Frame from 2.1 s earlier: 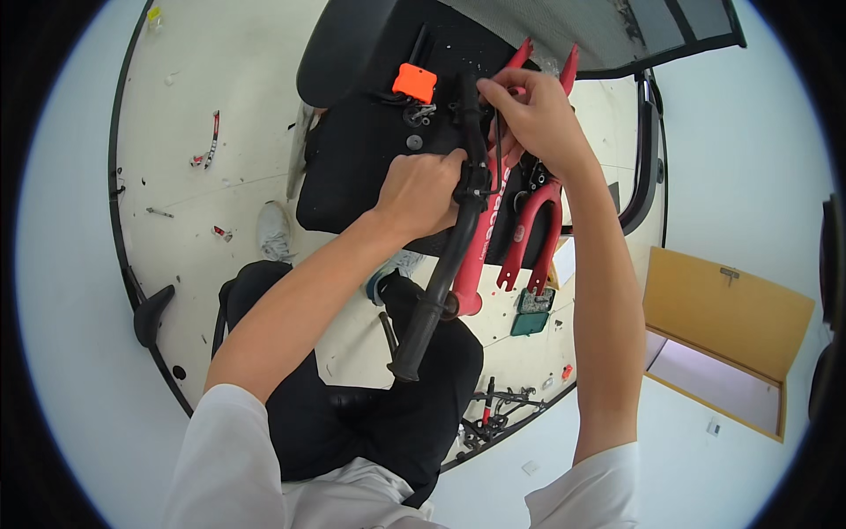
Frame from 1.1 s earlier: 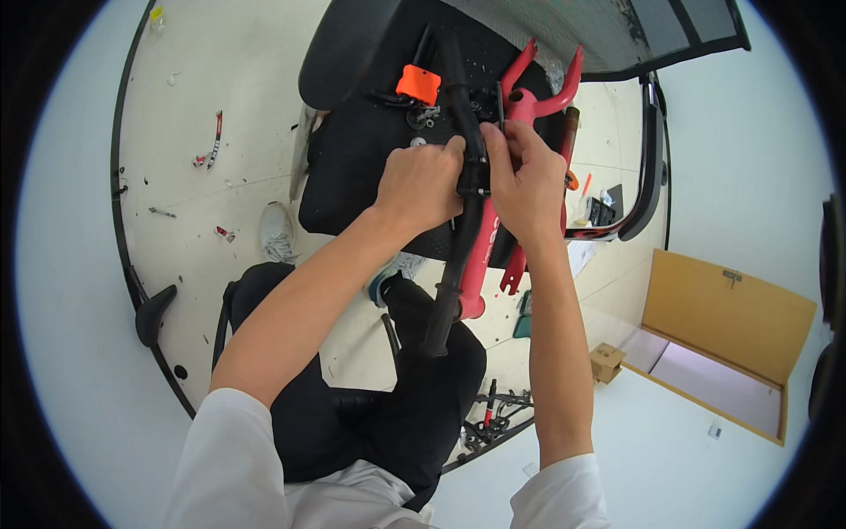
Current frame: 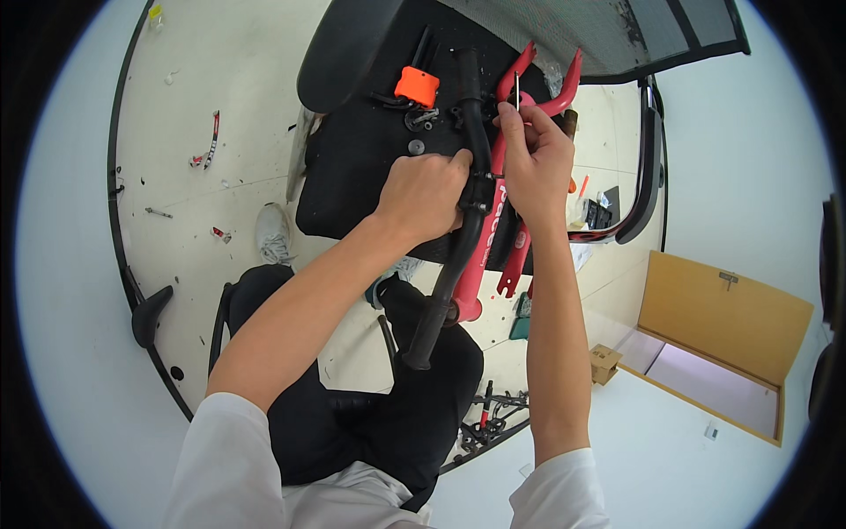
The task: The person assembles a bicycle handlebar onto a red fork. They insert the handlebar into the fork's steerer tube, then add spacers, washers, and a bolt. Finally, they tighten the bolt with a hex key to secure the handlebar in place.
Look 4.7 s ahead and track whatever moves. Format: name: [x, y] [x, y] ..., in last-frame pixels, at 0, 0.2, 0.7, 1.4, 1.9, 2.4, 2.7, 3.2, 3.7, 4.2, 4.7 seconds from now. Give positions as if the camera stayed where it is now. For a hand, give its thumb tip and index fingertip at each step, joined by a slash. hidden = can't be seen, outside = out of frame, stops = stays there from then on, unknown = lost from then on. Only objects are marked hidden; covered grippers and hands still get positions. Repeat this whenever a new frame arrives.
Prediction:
black handlebar with stem: [478, 194] [479, 197] [483, 190] [475, 194] [469, 166] [480, 206] [492, 201] [484, 188] [497, 207] [481, 177] [484, 189]
black hex key: [517, 98] [505, 98] [515, 172] [495, 184] [511, 162] [523, 164] [531, 166] [504, 216] [536, 159] [520, 195] [494, 179]
left hand: [453, 202]/[453, 176] [450, 204]/[452, 178] [463, 197]/[457, 171] [458, 199]/[450, 176] [460, 177]/[439, 157] [470, 204]/[459, 179] [476, 208]/[467, 182] [470, 196]/[456, 178] [482, 215]/[473, 190] [475, 190]/[467, 177] [465, 199]/[461, 184]
right hand: [504, 106]/[503, 121] [494, 114]/[501, 124] [526, 127]/[524, 123] [470, 217]/[495, 171] [518, 181]/[519, 188] [470, 160]/[490, 147] [532, 113]/[531, 123] [481, 271]/[493, 275] [540, 104]/[542, 123] [525, 253]/[527, 274] [455, 263]/[502, 248]

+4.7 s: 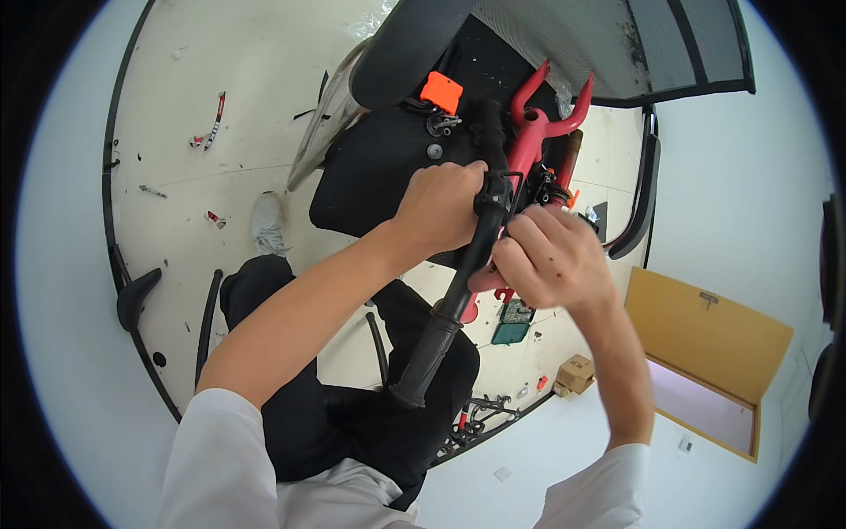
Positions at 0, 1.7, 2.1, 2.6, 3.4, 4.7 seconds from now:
black handlebar with stem: [494, 198] [464, 152] [457, 131] [458, 135] [468, 211] [472, 215]
black hex key: [516, 192] [516, 121] [489, 114] [489, 119] [501, 222] [500, 235]
left hand: [475, 206]/[473, 191] [478, 176]/[456, 152] [486, 160]/[462, 142] [487, 161]/[462, 151] [461, 214]/[457, 190] [452, 223]/[460, 196]
right hand: [471, 267]/[519, 257] [516, 131]/[536, 95] [496, 112]/[507, 111] [497, 123]/[504, 135] [496, 252]/[493, 251] [487, 295]/[488, 274]

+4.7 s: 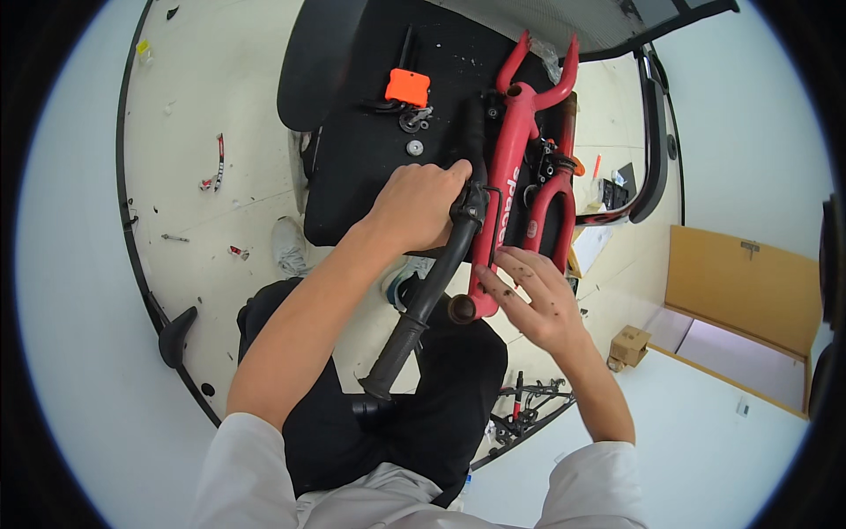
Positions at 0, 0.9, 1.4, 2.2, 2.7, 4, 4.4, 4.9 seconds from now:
black handlebar with stem: [469, 206] [465, 213] [487, 222] [480, 227] [472, 223] [448, 194] [462, 202] [478, 212]
black hex key: [497, 222] [507, 188] [511, 172] [510, 189] [509, 199] [474, 175] [482, 186] [497, 192]
left hand: [450, 218]/[452, 189] [455, 214]/[452, 186] [464, 224]/[464, 198] [461, 239]/[463, 204] [459, 228]/[456, 197] [435, 208]/[439, 175] [448, 211]/[446, 182] [464, 220]/[458, 193]
right hand: [494, 287]/[488, 266] [458, 225]/[474, 205] [504, 119]/[501, 118] [479, 233]/[478, 160] [527, 206]/[511, 156] [472, 172]/[493, 162] [488, 187]/[496, 205] [509, 189]/[506, 214]

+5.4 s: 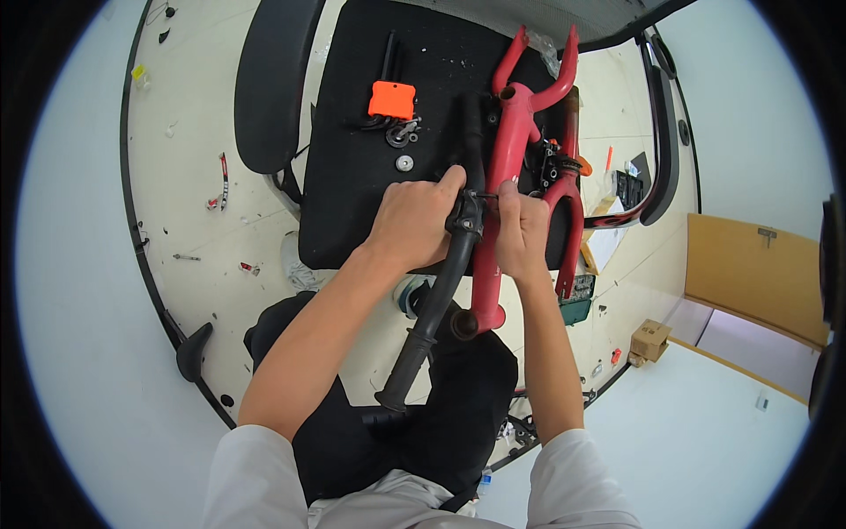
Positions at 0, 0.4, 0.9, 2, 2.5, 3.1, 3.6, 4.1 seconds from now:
black handlebar with stem: [465, 214] [470, 215] [468, 213] [491, 222] [495, 218] [493, 210] [475, 211] [474, 221]
black hex key: [488, 196] [491, 196] [515, 209] [509, 235] [513, 235] [513, 253] [508, 222] [504, 195]
left hand: [456, 224]/[448, 197] [461, 225]/[451, 198] [456, 220]/[447, 194] [470, 225]/[463, 208] [468, 220]/[465, 204] [474, 217]/[461, 195] [454, 207]/[449, 190] [450, 224]/[451, 198]
right hand: [502, 184]/[504, 219] [503, 182]/[508, 216] [533, 198]/[522, 246] [518, 226]/[506, 251] [516, 239]/[503, 277] [505, 320]/[500, 308] [454, 228]/[467, 223] [503, 141]/[495, 152]

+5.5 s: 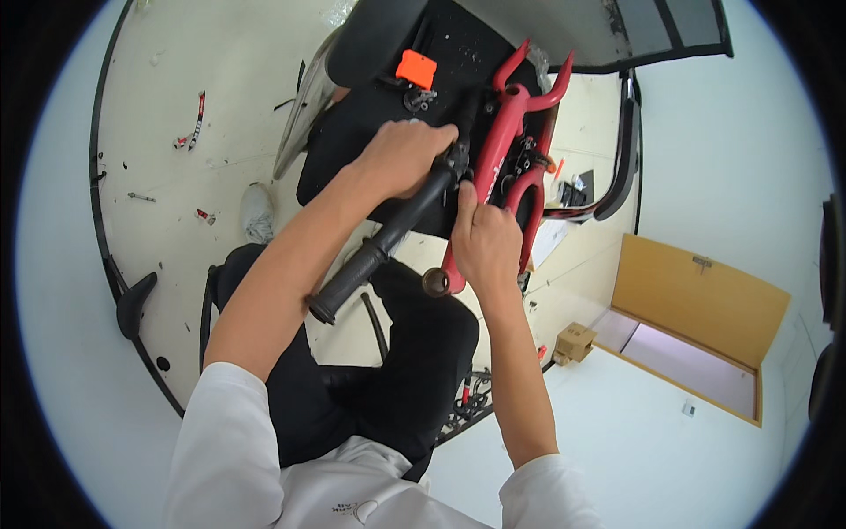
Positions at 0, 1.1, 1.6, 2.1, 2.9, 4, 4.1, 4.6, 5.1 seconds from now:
black handlebar with stem: [452, 161] [437, 172] [399, 137] [408, 148] [429, 144] stops
black hex key: [464, 181] [574, 227] [518, 175] [517, 183] [549, 210] [569, 223] [574, 236] hidden hidden
red bicycle fork: [533, 177] [533, 177] [533, 177] [533, 177] [526, 177] [558, 181] [565, 201] [556, 303] [543, 332]
red bicycle frame: [488, 172] [488, 172] [488, 172] [488, 172] [488, 172] [488, 172] [488, 172] [468, 165] [484, 177]
left hand: [431, 166]/[436, 148] [424, 180]/[431, 151] [400, 140]/[392, 119] [393, 154]/[405, 126] [462, 207]/[477, 190] [448, 223]/[459, 177] [428, 249]/[439, 208] [425, 281]/[456, 263] [455, 294]/[486, 278]
right hand: [462, 189]/[463, 223] [573, 219]/[541, 231] [500, 173]/[493, 185] [500, 176]/[497, 182] [535, 205]/[542, 208] [551, 226]/[548, 222] [554, 244]/[553, 241] [532, 332]/[536, 329] [515, 364]/[523, 359]

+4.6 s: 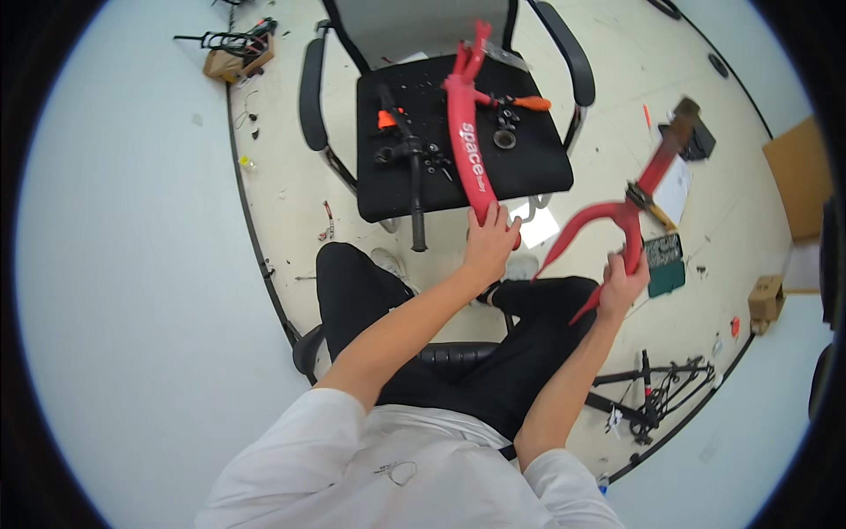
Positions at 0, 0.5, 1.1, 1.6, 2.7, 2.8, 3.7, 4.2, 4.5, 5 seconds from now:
black hex key: hidden hidden hidden [489, 255] [486, 202] [488, 201] [468, 224] [472, 252] [498, 251] [552, 151]
red bicycle fork: [627, 212] [623, 248] [501, 273] [450, 248] [440, 184] [442, 183] [432, 225] [440, 261] [443, 270] [453, 295]
red bicycle frame: [467, 145] [454, 143] [389, 96] [388, 61] [429, 109] [431, 109] [420, 145] [423, 168] [424, 177] [438, 186]
left hand: [498, 250]/[514, 223] [506, 243]/[514, 214] [391, 70]/[386, 66] [389, 6]/[386, 22] [448, 66]/[429, 64] [452, 75]/[431, 70] [446, 242]/[436, 232] [444, 262]/[437, 259] [441, 270]/[433, 269] [451, 296]/[445, 285]
right hand: [612, 253]/[618, 249] [605, 296]/[613, 288] [518, 313]/[525, 304] [476, 291]/[480, 276] [457, 240]/[461, 227] [459, 237]/[462, 224] [451, 264]/[453, 247] [466, 279]/[466, 260] [485, 264]/[483, 256] [538, 156]/[542, 159]

